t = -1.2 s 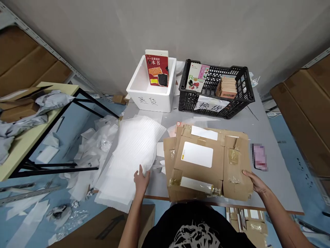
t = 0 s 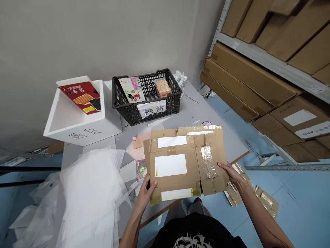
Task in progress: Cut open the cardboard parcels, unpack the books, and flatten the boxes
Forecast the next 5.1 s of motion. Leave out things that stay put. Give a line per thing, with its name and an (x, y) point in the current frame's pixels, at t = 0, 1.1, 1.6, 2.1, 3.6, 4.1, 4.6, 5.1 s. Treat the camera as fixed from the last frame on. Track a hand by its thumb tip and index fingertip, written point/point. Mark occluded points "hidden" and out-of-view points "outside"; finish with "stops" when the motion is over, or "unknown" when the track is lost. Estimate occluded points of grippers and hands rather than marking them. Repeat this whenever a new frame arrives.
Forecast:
flattened cardboard box with wide white label: (187, 164) (138, 142) (161, 152) (180, 159) (170, 152) (167, 150) (160, 146) (137, 146)
flattened cardboard box with upright white label: (147, 153) (197, 161) (234, 157) (279, 152) (226, 135) (224, 136) (218, 136) (212, 137)
left hand: (157, 180)/(157, 173) (121, 170)/(122, 164) (149, 169)/(150, 166) (162, 169)/(160, 168) (148, 166)/(151, 164) (147, 167)/(151, 164) (145, 160)/(142, 159) (124, 164)/(116, 158)
right hand: (217, 163)/(215, 162) (220, 157)/(215, 158) unknown

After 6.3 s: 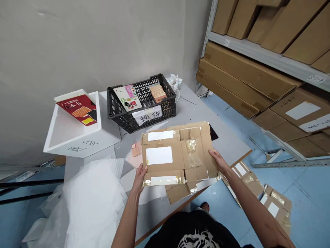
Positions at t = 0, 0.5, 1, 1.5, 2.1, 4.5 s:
flattened cardboard box with wide white label: (176, 157) (182, 156) (182, 150) hidden hidden (178, 169)
flattened cardboard box with upright white label: (206, 131) (196, 131) (188, 130) (194, 165) (195, 163) (214, 150)
flattened cardboard box with white edge strip: (179, 192) (179, 192) (179, 192) (179, 192) (179, 192) (190, 189)
left hand: (149, 166)/(148, 162) (158, 164)/(153, 162) (160, 163)/(157, 160) (161, 159)/(164, 160) (164, 153)/(168, 153) (169, 169)/(165, 171)

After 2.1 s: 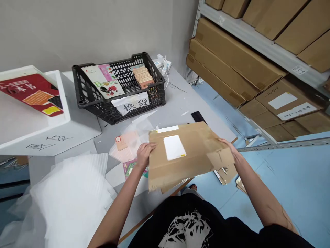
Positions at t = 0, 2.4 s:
flattened cardboard box with upright white label: (187, 155) (204, 140)
flattened cardboard box with white edge strip: (173, 187) (182, 180)
left hand: (154, 147)/(158, 146) (160, 161)/(155, 163)
right hand: (219, 139)/(216, 142) (229, 139)/(222, 139)

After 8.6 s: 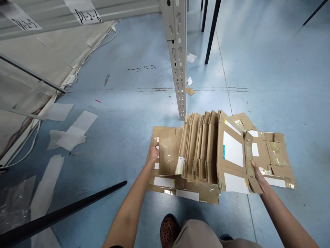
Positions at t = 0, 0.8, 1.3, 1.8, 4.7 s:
flattened cardboard box with upright white label: (166, 155) (158, 142) (158, 142) (158, 142) hidden
stack of small flattened boxes: (222, 152) (217, 155) (227, 152) (207, 150) (168, 161)
small flattened box with white labels: hidden (123, 141) (175, 149) (173, 150) hidden
left hand: (159, 148)/(159, 144) (104, 141)/(102, 142) (164, 147)/(159, 146) (172, 148)/(163, 147) (151, 157)/(147, 160)
right hand: (247, 160)/(239, 163) (239, 158)/(231, 158) (250, 156)/(243, 158) (226, 151)/(224, 152) (201, 149)/(202, 148)

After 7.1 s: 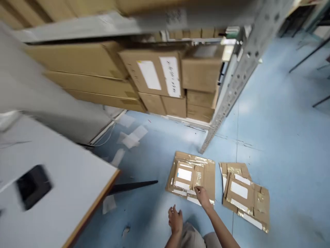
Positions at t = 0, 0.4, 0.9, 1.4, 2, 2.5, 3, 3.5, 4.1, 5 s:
left hand: (177, 212)/(175, 206) outside unknown
right hand: (196, 188)/(193, 189) outside unknown

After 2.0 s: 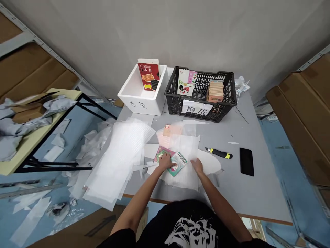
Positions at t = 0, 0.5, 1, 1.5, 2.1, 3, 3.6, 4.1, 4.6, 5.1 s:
white foam wrapping sheet: (187, 162) (205, 157) (142, 154) (126, 139) (131, 148) (125, 152) (123, 155) (119, 156) stops
small teal book: (177, 164) (187, 170) (176, 170) (176, 170) (176, 170) (176, 170) (176, 170) (176, 170) (187, 170) (191, 171)
left hand: (176, 164)/(171, 158) (185, 168)/(184, 165) (128, 156)/(144, 151) (116, 146)/(123, 148) (120, 146)/(119, 144) (116, 152)/(110, 150) (109, 158)/(108, 154) (132, 155)/(130, 148) (164, 157)/(168, 150) (169, 157)/(169, 151)
right hand: (192, 160)/(193, 159) (209, 155)/(212, 160) (142, 137)/(144, 133) (132, 144)/(135, 140) (140, 147)/(143, 146) (138, 150)/(139, 150) (137, 161)/(136, 162) (135, 167)/(135, 166) (195, 167)/(198, 162) (195, 170)/(200, 163)

